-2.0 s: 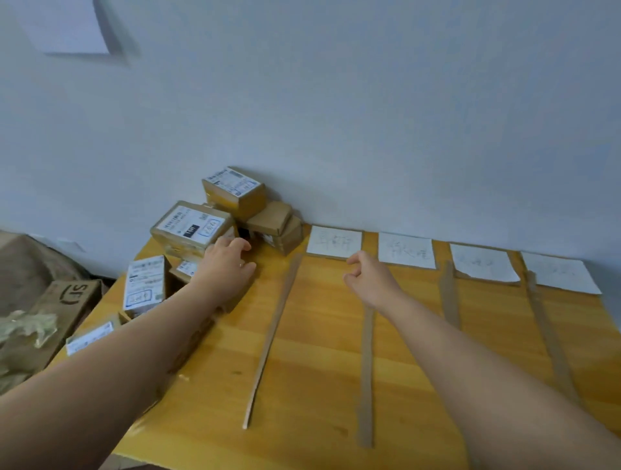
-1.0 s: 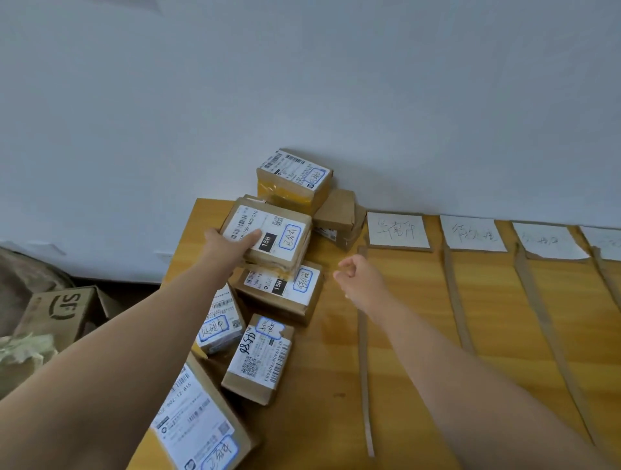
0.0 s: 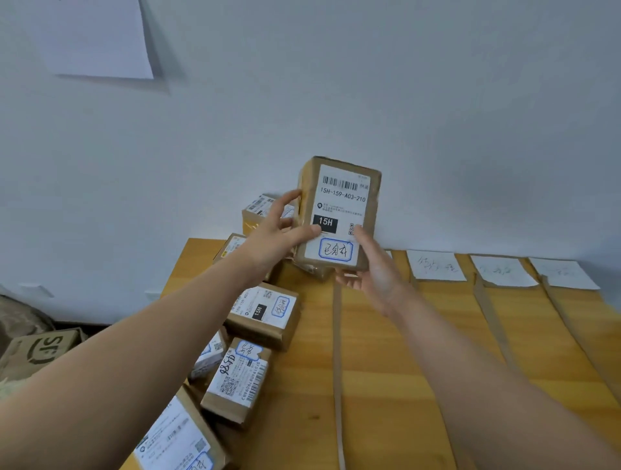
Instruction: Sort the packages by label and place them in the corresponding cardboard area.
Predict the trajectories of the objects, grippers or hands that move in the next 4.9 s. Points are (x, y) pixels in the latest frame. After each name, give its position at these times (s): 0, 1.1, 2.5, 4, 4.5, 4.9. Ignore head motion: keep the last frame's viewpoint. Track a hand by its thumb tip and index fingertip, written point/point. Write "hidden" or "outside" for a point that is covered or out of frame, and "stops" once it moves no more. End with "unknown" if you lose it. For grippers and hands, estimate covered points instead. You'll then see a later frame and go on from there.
cardboard box with 15H label marked 已完成: (338, 213) (365, 239) (582, 320) (577, 310) (600, 307) (603, 308)
left hand: (319, 230)/(305, 192) (350, 248)/(334, 237) (555, 311)/(549, 311) (593, 316)/(583, 313) (598, 316)/(591, 313) (511, 318)/(505, 313)
right hand: (351, 229)/(339, 234) (394, 244)/(385, 254) outside outside outside (582, 300)/(575, 299)

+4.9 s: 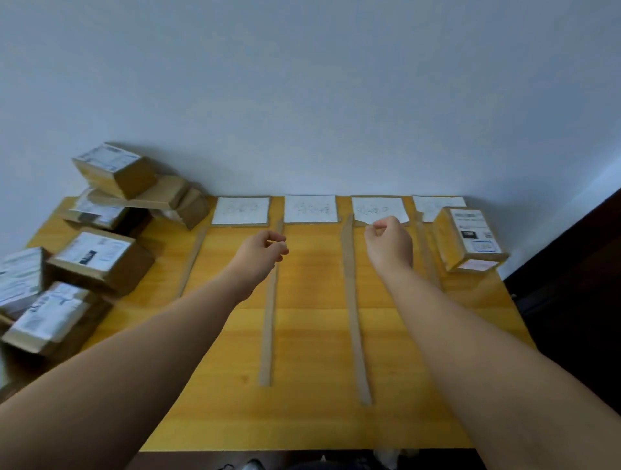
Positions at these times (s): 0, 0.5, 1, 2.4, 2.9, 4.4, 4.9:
small yellow-taped box marked 处理中: (113, 169) (113, 169) (113, 169) (100, 144) (139, 144) (248, 191) (276, 241)
left hand: (283, 243)/(287, 239) (155, 258)/(160, 251) (93, 210)/(92, 202) (88, 133)/(72, 134) (126, 125)/(118, 112) (233, 170)/(223, 163) (266, 223)/(258, 217)
right hand: (373, 223)/(374, 224) (258, 237)/(258, 236) (176, 208)/(181, 204) (155, 162)/(167, 161) (195, 141)/(201, 150) (294, 181)/(292, 192) (288, 229)/(293, 240)

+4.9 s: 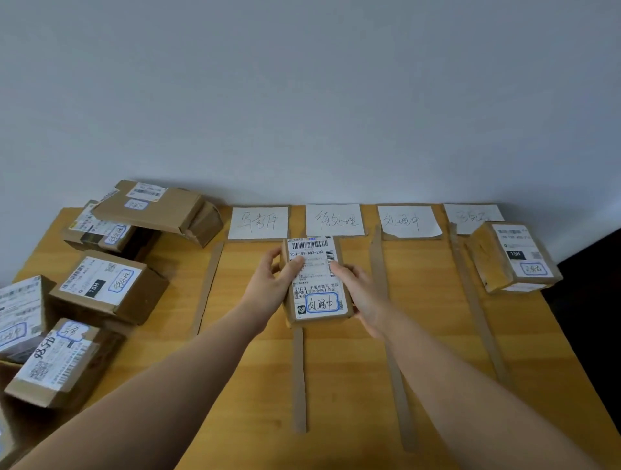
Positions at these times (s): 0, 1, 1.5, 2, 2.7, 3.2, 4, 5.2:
small yellow-taped box marked 处理中: (316, 279) (398, 276) (433, 269) (421, 258) (429, 254) stops
flat cardboard mailer box: (150, 206) (150, 206) (150, 206) (150, 206) (150, 206) (150, 206) (150, 206) (168, 248)
left hand: (302, 256)/(291, 245) (348, 260)/(348, 265) (379, 253)/(376, 258) (375, 248)/(371, 251) (344, 247)/(344, 250) (181, 244)/(189, 244) (144, 218)/(151, 232) (102, 232)/(134, 211)
right hand: (327, 262)/(328, 269) (415, 259)/(415, 266) (453, 253)/(454, 256) (443, 239)/(446, 243) (437, 245)/(447, 235) (279, 268)/(294, 251) (196, 250)/(207, 237) (186, 215)/(192, 225)

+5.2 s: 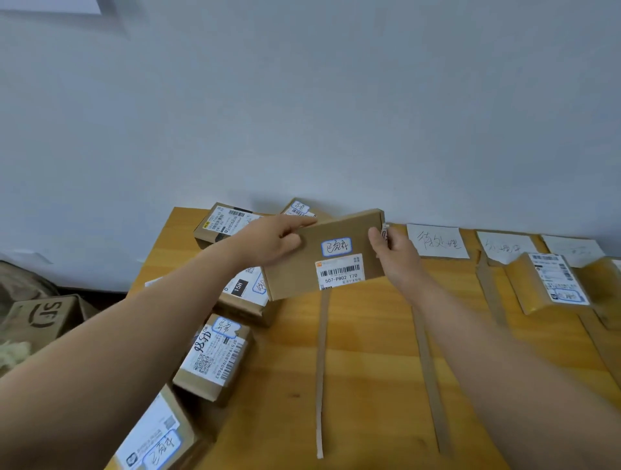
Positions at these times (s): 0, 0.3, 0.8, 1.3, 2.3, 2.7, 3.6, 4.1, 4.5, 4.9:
flat cardboard mailer box: (325, 255) (328, 246) (327, 243) (403, 269) (605, 352) (613, 365) outside outside outside outside
left hand: (297, 235)/(315, 218) (294, 226)/(288, 211) (297, 218)/(265, 190) (386, 239)/(363, 246) (606, 325)/(575, 316) (606, 333)/(584, 329) outside/(616, 358) outside/(616, 361) stops
right hand: (372, 226)/(366, 236) (384, 225)/(377, 245) (392, 224)/(381, 248) (496, 260)/(475, 283) outside outside outside outside outside outside

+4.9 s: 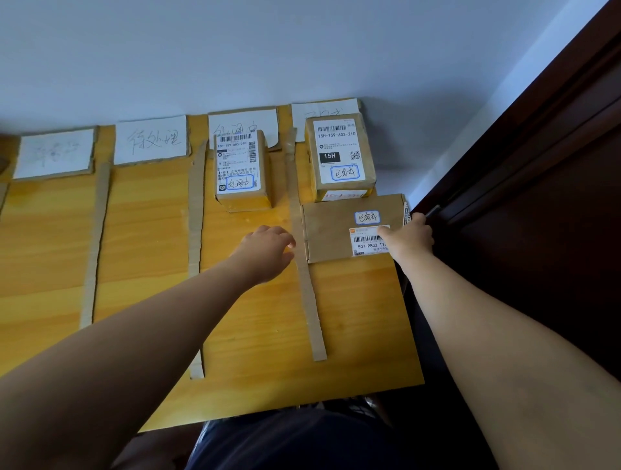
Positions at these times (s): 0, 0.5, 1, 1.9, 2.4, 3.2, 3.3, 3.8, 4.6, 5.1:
left hand: (294, 251)/(295, 242) (247, 234)/(250, 221) (0, 266)/(20, 243) outside outside outside outside outside outside outside
right hand: (379, 227)/(409, 222) (373, 206)/(400, 191) (175, 236)/(200, 216) outside outside outside outside outside outside outside

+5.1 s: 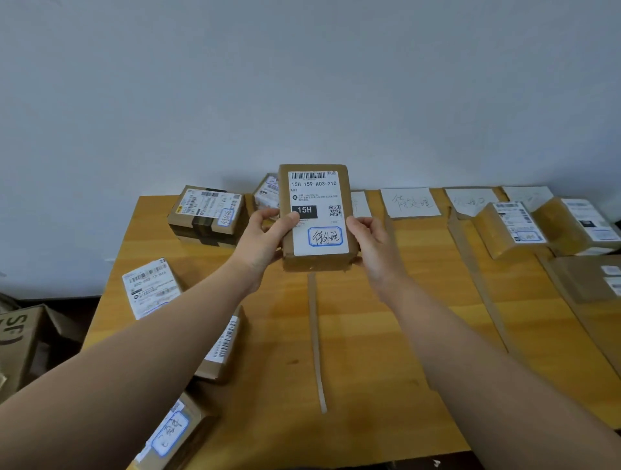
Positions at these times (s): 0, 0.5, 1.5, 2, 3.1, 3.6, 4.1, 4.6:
cardboard box with 15H label marked 待处理: (316, 215) (416, 245) (438, 239) (439, 233) stops
left hand: (297, 214)/(283, 210) (394, 233)/(383, 242) (411, 235)/(397, 239) (403, 232)/(392, 235) (273, 235)/(270, 234) (233, 207)/(233, 206) (247, 223)/(244, 207) (241, 186)/(231, 193)
right hand: (347, 218)/(347, 223) (428, 228)/(422, 237) (452, 224)/(453, 228) (451, 219)/(457, 224) (361, 229)/(363, 214) (296, 216)/(302, 201) (273, 219)/(297, 175) (279, 206)/(275, 162)

